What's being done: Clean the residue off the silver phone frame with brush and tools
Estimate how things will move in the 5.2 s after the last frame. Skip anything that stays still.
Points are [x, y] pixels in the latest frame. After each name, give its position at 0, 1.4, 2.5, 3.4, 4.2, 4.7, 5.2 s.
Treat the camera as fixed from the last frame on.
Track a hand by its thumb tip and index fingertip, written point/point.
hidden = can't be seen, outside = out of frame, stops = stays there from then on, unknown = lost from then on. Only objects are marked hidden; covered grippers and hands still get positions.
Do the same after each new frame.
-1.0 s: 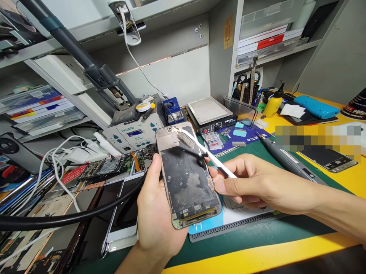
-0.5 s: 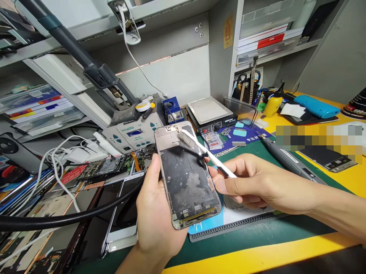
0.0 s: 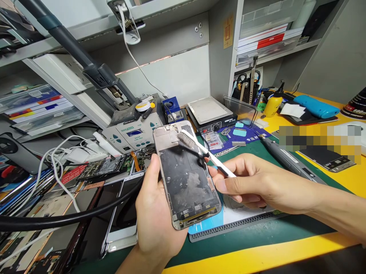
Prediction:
silver phone frame: [186, 175] [186, 175] [187, 174] [181, 172] [191, 173] [186, 175] [176, 172]
white toothbrush: [213, 158] [213, 158] [213, 159] [219, 151] [226, 156] [225, 158] [233, 146]
left hand: [160, 154]/[193, 156] [160, 156]/[196, 156] [161, 155]/[197, 155] [159, 154]/[196, 154] [161, 174]/[197, 154] [160, 169]/[196, 156] [151, 155]/[194, 157]
right hand: [211, 184]/[230, 192] [213, 186]/[229, 193] [213, 186]/[229, 192] [212, 166]/[217, 179] [222, 180]/[232, 185] [223, 184]/[229, 185] [235, 135]/[224, 169]

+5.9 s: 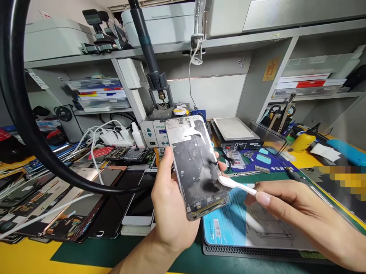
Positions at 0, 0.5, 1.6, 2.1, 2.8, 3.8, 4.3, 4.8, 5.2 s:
silver phone frame: [196, 167] [192, 168] [239, 191] [228, 203] [222, 199] [232, 203] [232, 202] [234, 202] [227, 203]
white toothbrush: [249, 190] [247, 183] [237, 159] stops
left hand: [170, 146]/[211, 148] [175, 149]/[202, 148] [255, 210]/[228, 169] [237, 219]/[211, 180] [216, 210]/[199, 170] [211, 210]/[217, 174] [213, 214]/[217, 177] [213, 214]/[219, 179] [208, 212]/[215, 181]
right hand: [258, 200]/[260, 217] [261, 182]/[260, 200] [277, 139]/[276, 136] [280, 137]/[280, 137] [284, 135]/[283, 140] [279, 138]/[285, 150] [278, 143]/[286, 156] [277, 144]/[284, 155] [284, 145]/[290, 152]

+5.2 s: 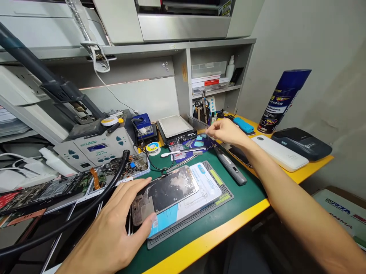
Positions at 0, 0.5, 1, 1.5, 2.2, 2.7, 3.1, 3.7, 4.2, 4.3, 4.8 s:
silver phone frame: [165, 195] [166, 196] [166, 197] [166, 196] [174, 193] stops
small metal razor blade: hidden hidden hidden hidden [172, 166] [167, 177] [166, 179] [176, 187] stops
left hand: [149, 211]/[150, 180] [148, 212]/[152, 185] [148, 213]/[151, 185] [150, 213]/[152, 185] [177, 165]/[174, 179] [172, 175]/[163, 194] [170, 176]/[161, 196] [159, 200]/[171, 182] [158, 198]/[170, 183] [159, 199]/[171, 185] [161, 198]/[171, 186]
right hand: [203, 131]/[208, 135] [207, 134]/[211, 135] [202, 154]/[204, 152] [199, 153]/[201, 151] [178, 165]/[186, 172] [179, 166]/[176, 179] [179, 167]/[178, 179] [181, 169]/[179, 180] [182, 185]/[178, 185] stops

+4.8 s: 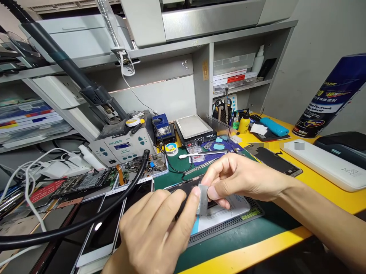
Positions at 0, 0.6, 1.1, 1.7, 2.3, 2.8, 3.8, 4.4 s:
small metal razor blade: [202, 199] [198, 197] [200, 199] [199, 201] [199, 203] [193, 210] [194, 199] [193, 196]
left hand: [184, 206]/[195, 196] [196, 201]/[195, 225] [198, 203]/[199, 225] [197, 204]/[194, 228] [196, 201]/[188, 225] [191, 208]/[184, 227] [192, 195]/[185, 221] [191, 197]/[192, 220]
right hand: [209, 196]/[203, 195] [203, 196]/[201, 198] [207, 197]/[206, 209] [207, 199]/[207, 207] [213, 196]/[207, 205] [208, 205]/[201, 211] [197, 209]/[202, 219] [205, 199]/[202, 213]

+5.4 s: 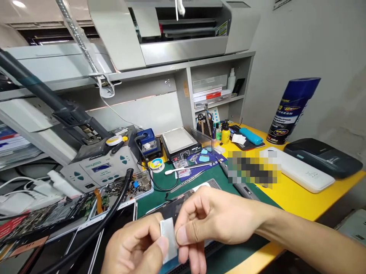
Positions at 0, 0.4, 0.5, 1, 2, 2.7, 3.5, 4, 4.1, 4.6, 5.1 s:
small metal razor blade: [168, 239] [162, 208] [163, 205] [168, 208] [168, 205] [172, 191] [198, 156] [204, 160] stops
right hand: [176, 248]/[181, 252] [166, 262]/[187, 254] [168, 251]/[186, 241] [168, 223]/[179, 220] [185, 209]/[168, 213] [176, 204]/[172, 196] [198, 154]/[200, 153] [202, 147]/[205, 151] [200, 148]/[205, 153] [195, 156]/[208, 156] [200, 147]/[206, 151]

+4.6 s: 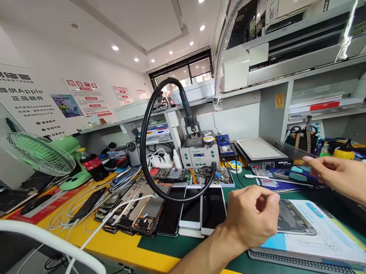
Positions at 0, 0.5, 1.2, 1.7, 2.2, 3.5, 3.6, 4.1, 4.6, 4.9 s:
silver phone frame: [286, 218] [286, 218] [272, 208] [272, 206] [278, 201] [269, 181] stops
left hand: [280, 198]/[281, 203] [275, 194]/[275, 200] [266, 220]/[260, 199] [261, 212]/[255, 189] [259, 206]/[249, 175] [284, 207]/[282, 199] [284, 207]/[283, 199] [302, 209]/[284, 199] [286, 208]/[282, 213] [284, 208]/[280, 217]
right hand: [305, 165]/[318, 173] [302, 160]/[309, 167] [300, 161]/[307, 170] [304, 191]/[293, 189] [307, 204]/[318, 203] [294, 217]/[294, 221] [294, 218]/[296, 223] [292, 219]/[296, 227] [296, 220]/[298, 222] [295, 216]/[300, 220]

